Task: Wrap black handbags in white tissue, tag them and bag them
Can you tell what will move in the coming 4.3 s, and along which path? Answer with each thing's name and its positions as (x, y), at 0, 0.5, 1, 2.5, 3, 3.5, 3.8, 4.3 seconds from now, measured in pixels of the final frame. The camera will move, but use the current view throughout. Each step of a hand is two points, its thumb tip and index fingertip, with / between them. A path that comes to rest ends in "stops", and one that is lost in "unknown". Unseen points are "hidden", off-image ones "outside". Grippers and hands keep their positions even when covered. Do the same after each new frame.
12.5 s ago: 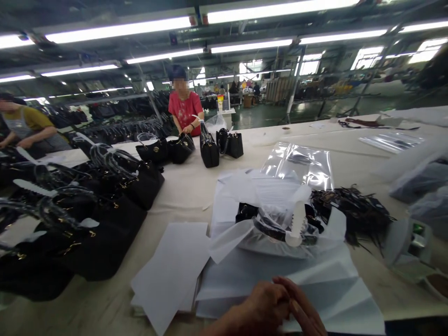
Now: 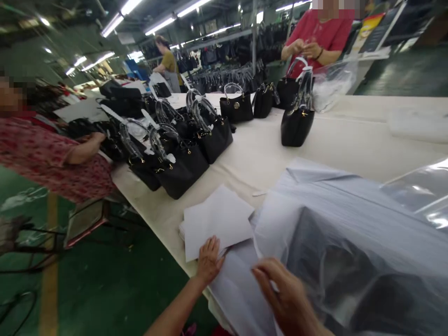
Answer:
white paper sheet: (217, 221) (217, 221) (224, 196) hidden hidden hidden hidden (393, 276)
clear plastic bag: (423, 193) (423, 193) (423, 193) (423, 193) outside outside outside (412, 190)

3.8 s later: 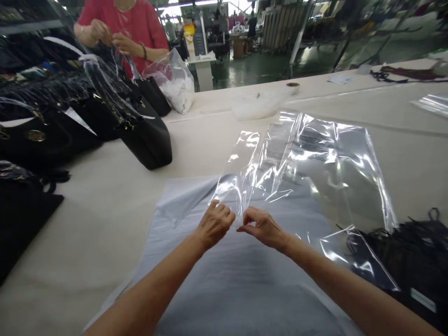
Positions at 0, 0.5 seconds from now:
clear plastic bag: (290, 201) (252, 195)
left hand: (230, 216)/(229, 218) (188, 212)/(190, 217)
right hand: (240, 225)/(246, 225) (288, 222)/(279, 218)

